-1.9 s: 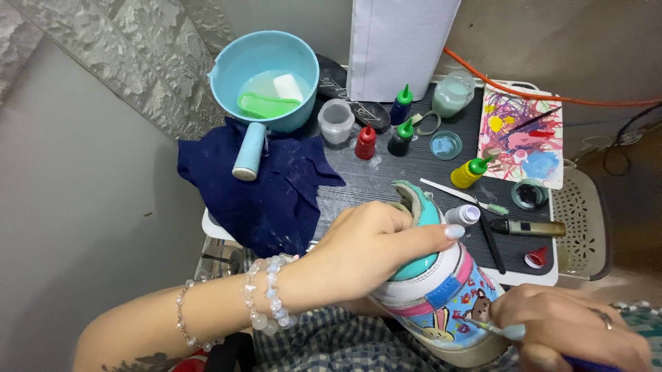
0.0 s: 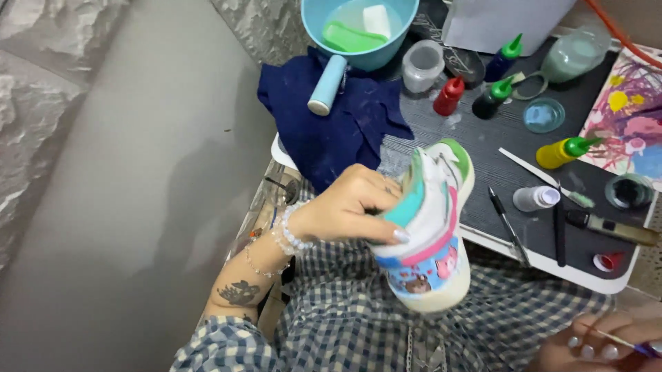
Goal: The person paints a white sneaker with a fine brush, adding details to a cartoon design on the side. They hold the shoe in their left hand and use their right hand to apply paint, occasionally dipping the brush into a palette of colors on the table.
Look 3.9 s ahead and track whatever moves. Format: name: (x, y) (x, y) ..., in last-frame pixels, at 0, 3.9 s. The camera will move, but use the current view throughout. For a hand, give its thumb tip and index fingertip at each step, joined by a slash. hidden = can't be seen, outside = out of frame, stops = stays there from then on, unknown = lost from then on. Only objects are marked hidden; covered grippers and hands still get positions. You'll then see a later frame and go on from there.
white sneaker with cartoon design: (429, 227) (349, 228)
fine blue paintbrush: (633, 347) outside
left hand: (409, 236)/(369, 228) (308, 256)/(312, 241)
right hand: (615, 348)/(614, 328) outside

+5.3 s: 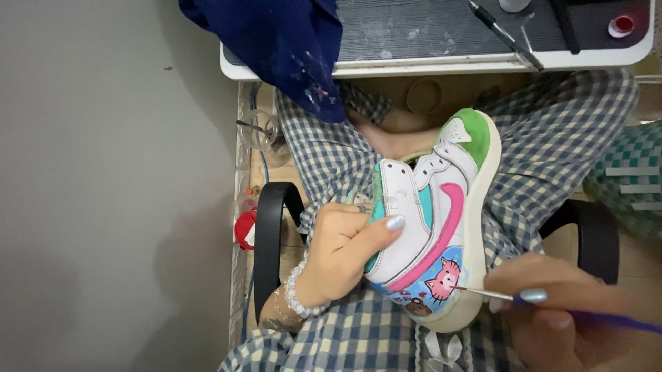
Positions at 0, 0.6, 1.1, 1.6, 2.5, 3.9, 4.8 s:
white sneaker with cartoon design: (434, 222) (436, 229) (436, 232) (436, 234) (437, 236) (437, 241) (438, 243)
fine blue paintbrush: (569, 311) (557, 294) (557, 305) (556, 314) (565, 296) (572, 315) (568, 302)
left hand: (398, 223)/(353, 258) (400, 229)/(359, 266) (399, 231)/(357, 269) (399, 233)/(357, 269) (401, 237)/(359, 273) stops
right hand: (545, 306)/(534, 285) (518, 288)/(505, 280) (511, 296)/(495, 293) (498, 299)/(484, 300) (510, 291)/(505, 279) (489, 299)/(489, 286) (486, 292)/(484, 279)

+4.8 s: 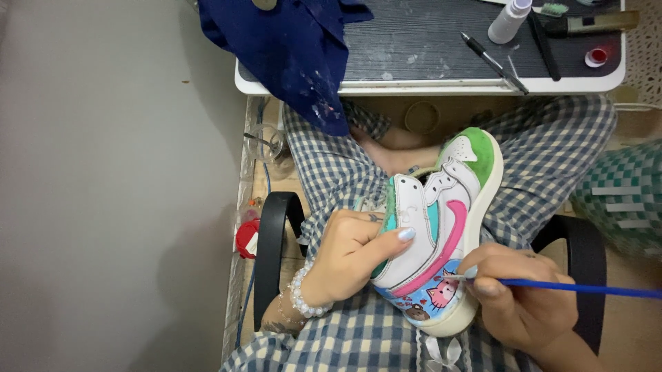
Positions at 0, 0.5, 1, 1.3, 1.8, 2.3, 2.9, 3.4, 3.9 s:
fine blue paintbrush: (559, 286) (563, 260) (558, 261) (559, 265) (565, 256) (564, 262) (560, 270) (564, 271) (568, 267)
right hand: (485, 279)/(482, 270) (500, 264)/(490, 268) (488, 262)/(480, 263) (487, 263)/(476, 270) (497, 263)/(485, 266) (496, 268)/(488, 270) (486, 271)/(478, 272) (493, 270)/(487, 270) (503, 266)/(494, 270)

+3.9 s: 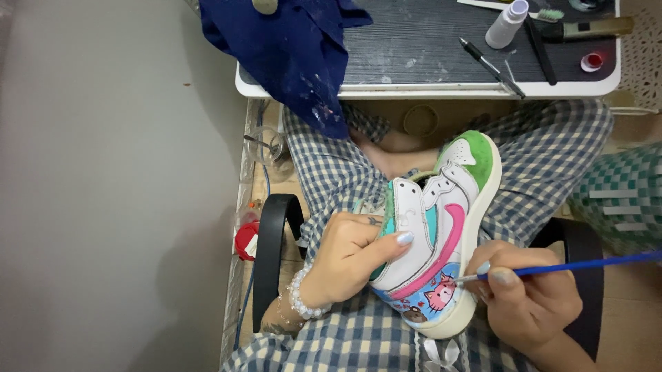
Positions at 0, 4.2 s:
white sneaker with cartoon design: (438, 237) (379, 78)
left hand: (406, 236)/(371, 270) (340, 107)/(338, 138)

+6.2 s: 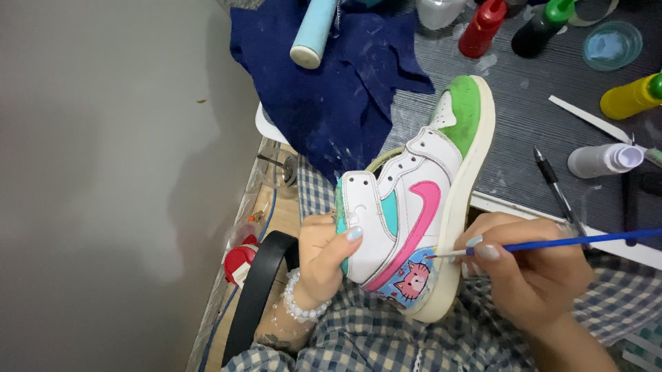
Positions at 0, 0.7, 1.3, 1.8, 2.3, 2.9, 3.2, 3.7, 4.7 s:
fine blue paintbrush: (546, 244) (546, 240) (544, 241) (546, 236) (545, 235) (545, 238) (551, 234) (556, 218) (562, 218)
right hand: (484, 242)/(478, 250) (489, 236)/(484, 246) (484, 239)/(481, 248) (476, 237)/(470, 245) (482, 230)/(473, 245) (484, 238)/(479, 249) (494, 229)/(490, 239) (488, 221)/(481, 231) (495, 220)/(487, 230)

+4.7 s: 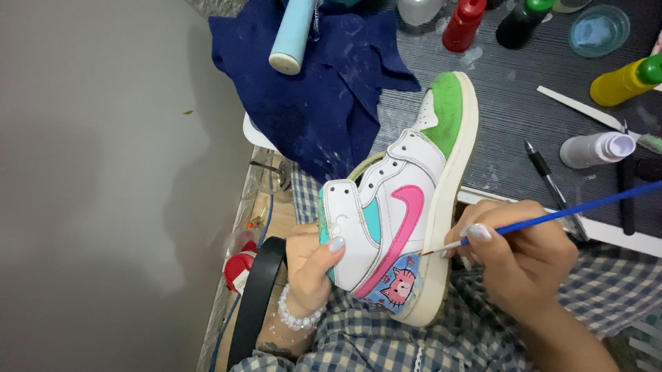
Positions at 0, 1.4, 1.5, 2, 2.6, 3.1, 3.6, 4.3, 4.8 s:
white sneaker with cartoon design: (398, 207) (399, 209) (399, 209) (401, 211) (405, 210) (479, 232) (575, 236) (604, 237) (578, 199)
fine blue paintbrush: (543, 219) (537, 223) (536, 222) (536, 222) (566, 244) outside outside outside outside
left hand: (342, 239)/(329, 272) (343, 239)/(329, 271) (343, 239)/(332, 271) (346, 240)/(329, 273) (355, 231)/(343, 270) (475, 198)/(381, 237) (563, 259)/(489, 217) outside/(549, 185) (622, 213)/(516, 172)
right hand: (477, 224)/(471, 233) (475, 225)/(470, 236) (473, 228)/(469, 237) (470, 226)/(466, 237) (530, 229)/(526, 248) outside/(584, 341) outside outside outside

